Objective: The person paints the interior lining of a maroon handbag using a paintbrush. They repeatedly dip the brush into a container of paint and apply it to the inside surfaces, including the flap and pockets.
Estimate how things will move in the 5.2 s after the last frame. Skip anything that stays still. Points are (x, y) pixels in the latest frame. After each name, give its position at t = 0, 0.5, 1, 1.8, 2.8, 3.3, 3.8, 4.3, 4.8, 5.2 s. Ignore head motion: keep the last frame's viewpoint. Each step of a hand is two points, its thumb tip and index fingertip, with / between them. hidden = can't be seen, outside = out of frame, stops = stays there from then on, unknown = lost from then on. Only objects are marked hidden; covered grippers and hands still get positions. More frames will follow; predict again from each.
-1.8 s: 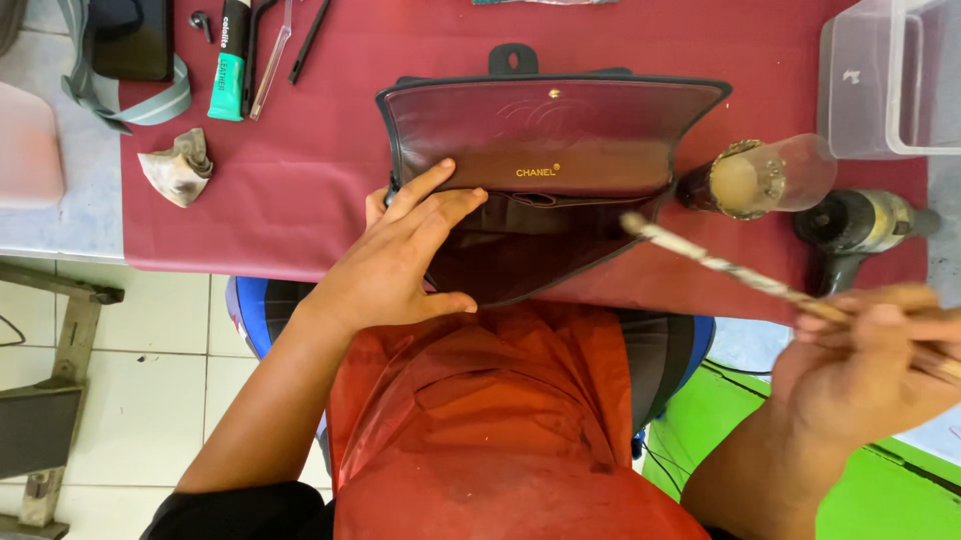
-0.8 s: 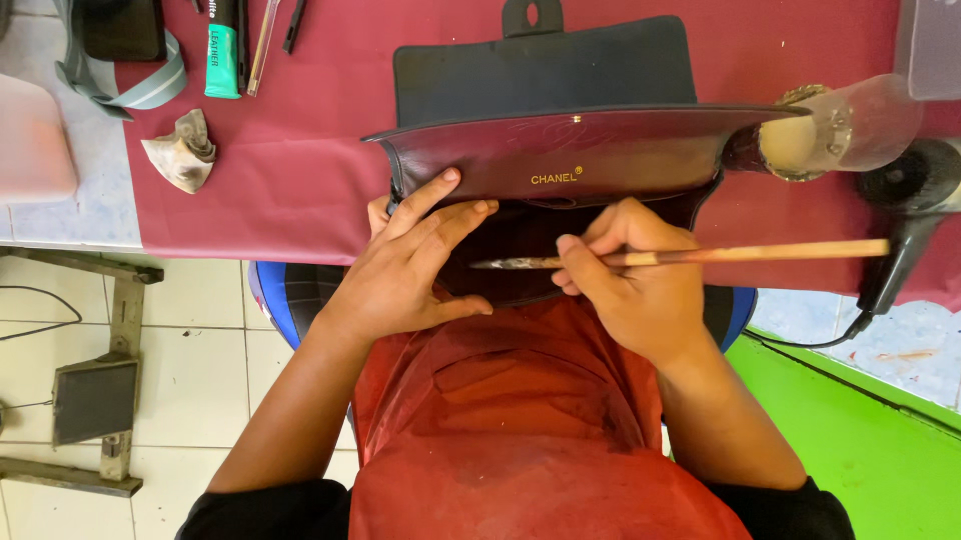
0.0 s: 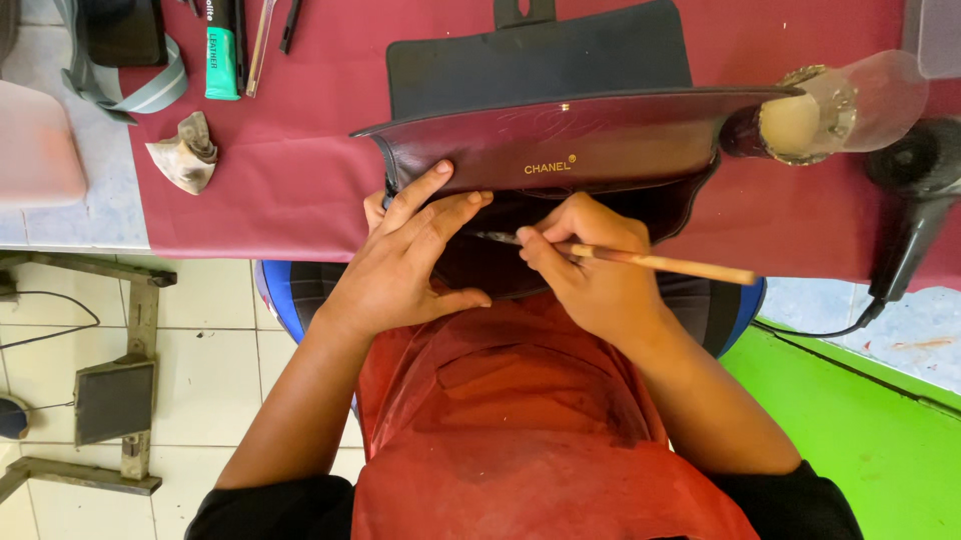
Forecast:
maroon-lined Chanel handbag: (541, 172) (544, 172) (545, 173) (544, 171) (556, 165) (540, 132) stops
long wooden paintbrush: (608, 255) (710, 247) (690, 242) (653, 234) (607, 257) (590, 221) (636, 238) (652, 262) (634, 268) (640, 272)
left hand: (494, 301)/(481, 205) (494, 300)/(481, 203) (497, 303)/(480, 201) (495, 309)/(478, 200) (495, 292)/(453, 189) (432, 238)/(387, 148) (432, 246)/(380, 146) (439, 244)/(368, 139) (440, 248)/(367, 139) (446, 251)/(371, 140)
right hand: (525, 229)/(542, 247) (593, 244)/(630, 257) (578, 246)/(614, 255) (547, 225)/(577, 240) (522, 237)/(551, 244) (535, 213)/(549, 207) (558, 221)/(581, 226) (577, 236)/(603, 248) (571, 250)/(591, 256) (582, 252)/(603, 257)

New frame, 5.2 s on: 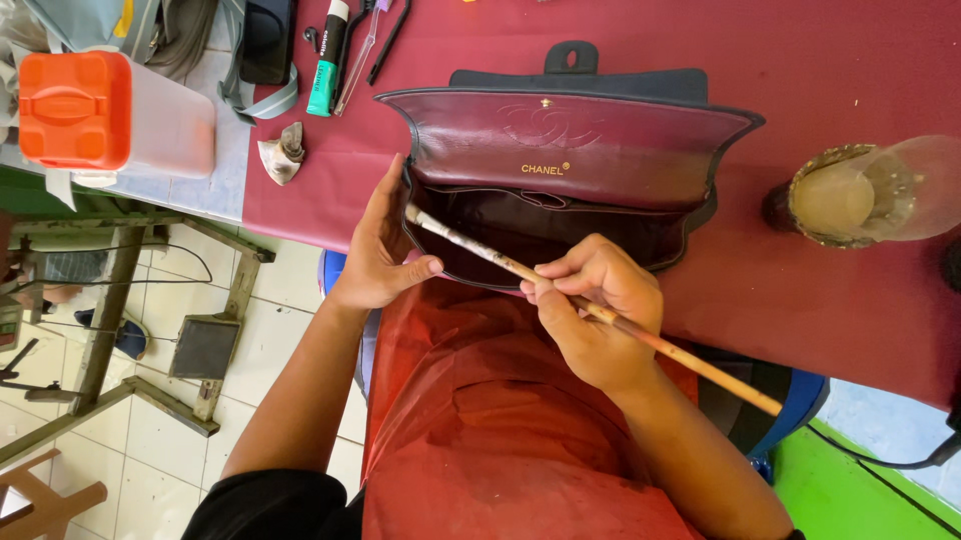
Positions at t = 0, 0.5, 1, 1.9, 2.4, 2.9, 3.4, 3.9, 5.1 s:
long wooden paintbrush: (593, 310) (581, 318) (556, 294) (580, 285) (567, 332) (607, 307) (615, 296) (582, 258) (550, 245)
left hand: (442, 263)/(399, 158) (440, 265)/(391, 158) (440, 265)/(400, 160) (438, 267)/(399, 163) (439, 266)/(399, 164) (436, 268)/(396, 166) (436, 272)/(397, 167) (438, 274)/(397, 168) (440, 284)/(397, 173)
right hand: (542, 281)/(558, 289) (519, 276)/(535, 287) (502, 255)/(512, 266) (507, 252)/(518, 261) (493, 293)/(504, 308) (530, 282)/(538, 299) (537, 283)/(547, 293) (524, 240)/(534, 244) (500, 238)/(498, 235)

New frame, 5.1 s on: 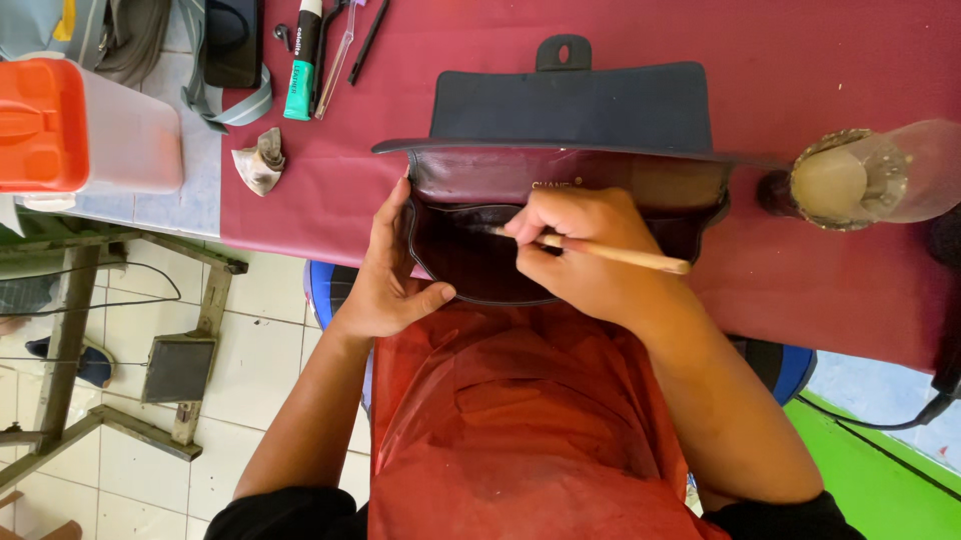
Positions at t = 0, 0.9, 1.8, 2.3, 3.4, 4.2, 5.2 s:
long wooden paintbrush: (578, 246) (569, 268) (652, 272) (642, 238) (691, 265) (537, 254) (574, 281)
right hand: (524, 241)/(524, 239) (523, 262)/(523, 260) (580, 268)/(588, 277) (570, 252)/(571, 252) (590, 283)/(614, 286) (489, 227)/(503, 235) (522, 244)/(539, 256)

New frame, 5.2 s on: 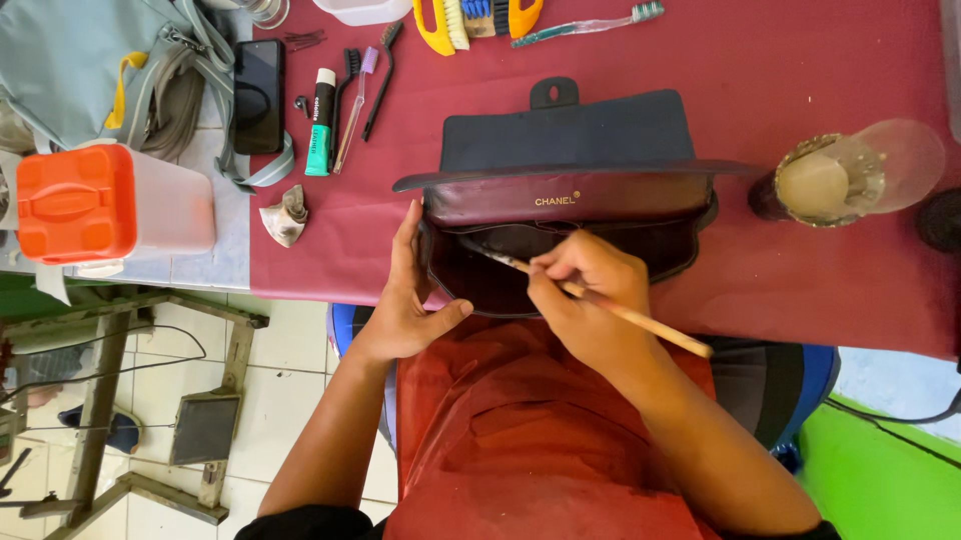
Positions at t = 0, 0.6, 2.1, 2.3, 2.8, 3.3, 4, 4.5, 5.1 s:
maroon-lined Chanel handbag: (559, 204) (559, 200) (556, 179) (558, 179) (560, 169) (552, 173) (554, 172) (557, 176) (549, 171)
long wooden paintbrush: (586, 295) (550, 281) (566, 270) (570, 274) (601, 269) (647, 315) (759, 336) (614, 287) (600, 294)
left hand: (466, 304)/(412, 204) (426, 229)/(421, 208) (411, 243)/(414, 198) (409, 250)/(421, 194) (410, 248)/(435, 196) (405, 256)/(430, 233) (408, 249)/(447, 130) (409, 251)/(463, 182) (412, 260)/(424, 210)
right hand: (534, 266)/(551, 275) (516, 260)/(522, 266) (521, 253)/(530, 263) (520, 246)/(529, 258) (529, 239)/(547, 253) (551, 260)/(567, 285) (647, 271)/(681, 300) (552, 257)/(561, 280) (548, 257)/(559, 282)

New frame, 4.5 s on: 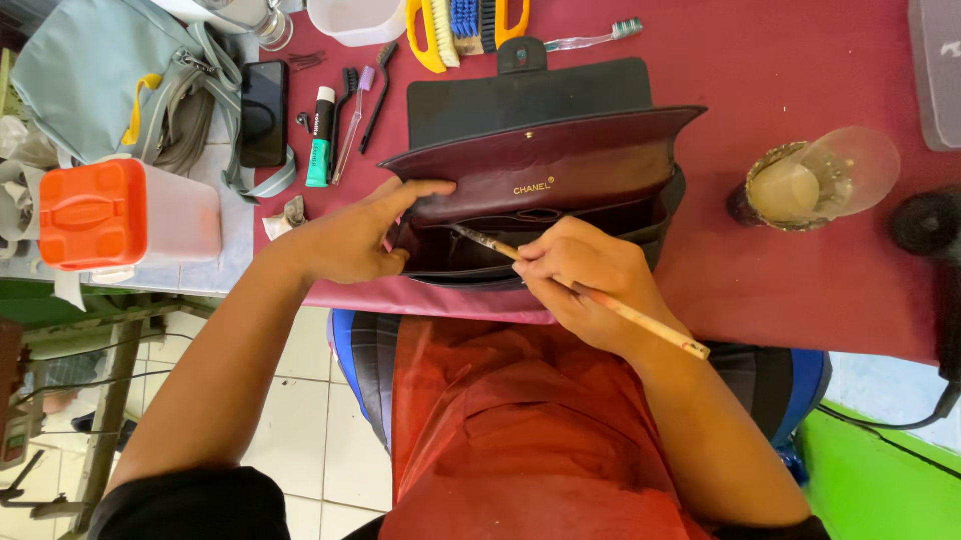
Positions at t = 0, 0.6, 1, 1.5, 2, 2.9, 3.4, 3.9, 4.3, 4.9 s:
maroon-lined Chanel handbag: (536, 186) (531, 182) (532, 186) (521, 195) (521, 200) (526, 186) (528, 185) (529, 184) (520, 189) (505, 204)
long wooden paintbrush: (578, 288) (569, 293) (573, 296) (785, 341) (902, 213) (886, 211) (907, 194) outside (933, 211) (916, 218)
left hand: (398, 257)/(448, 193) (401, 266)/(413, 219) (402, 259)/(418, 178) (400, 273)/(416, 179) (380, 255)/(411, 244) (396, 255)/(408, 222) (386, 249)/(396, 255) (391, 248)/(404, 261) (391, 252)/(406, 256) (402, 256)/(441, 222)
right hand: (521, 260)/(529, 282) (519, 261)/(529, 284) (521, 263)/(531, 287) (810, 402)/(834, 381) (932, 259)/(923, 253) (899, 201)/(904, 214) (950, 177)/(937, 198) (925, 168)/(957, 171) (868, 219)/outside (501, 232)/(496, 168)

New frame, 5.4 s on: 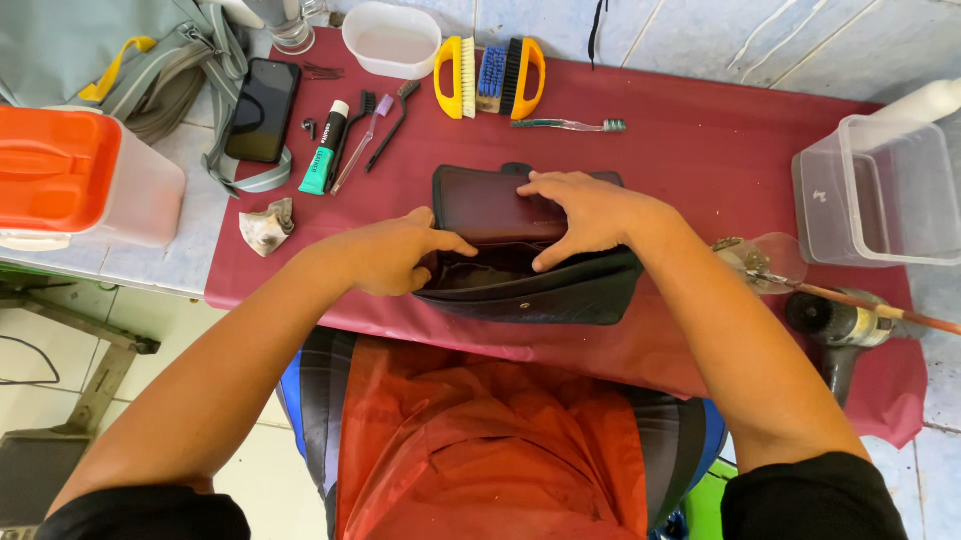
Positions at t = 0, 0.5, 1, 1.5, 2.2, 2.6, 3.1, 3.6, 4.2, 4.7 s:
maroon-lined Chanel handbag: (526, 247) (530, 251) (533, 250) (548, 236) (547, 225) stops
long wooden paintbrush: (859, 303) (859, 303) (859, 303) (859, 303) (859, 303) (913, 304) (895, 351) (879, 345) (633, 311) (629, 303)
left hand: (425, 275)/(467, 256) (431, 273)/(462, 221) (426, 266)/(463, 260) (430, 270)/(477, 249) stops
right hand: (533, 273)/(527, 190) (533, 251)/(529, 206) (532, 244)/(531, 203) (536, 243)/(540, 191) (835, 321)/(849, 317) (889, 299)/(863, 299) (871, 340)/(848, 337) (913, 393)/(866, 377) (566, 291)/(558, 292) (561, 282)/(547, 288)

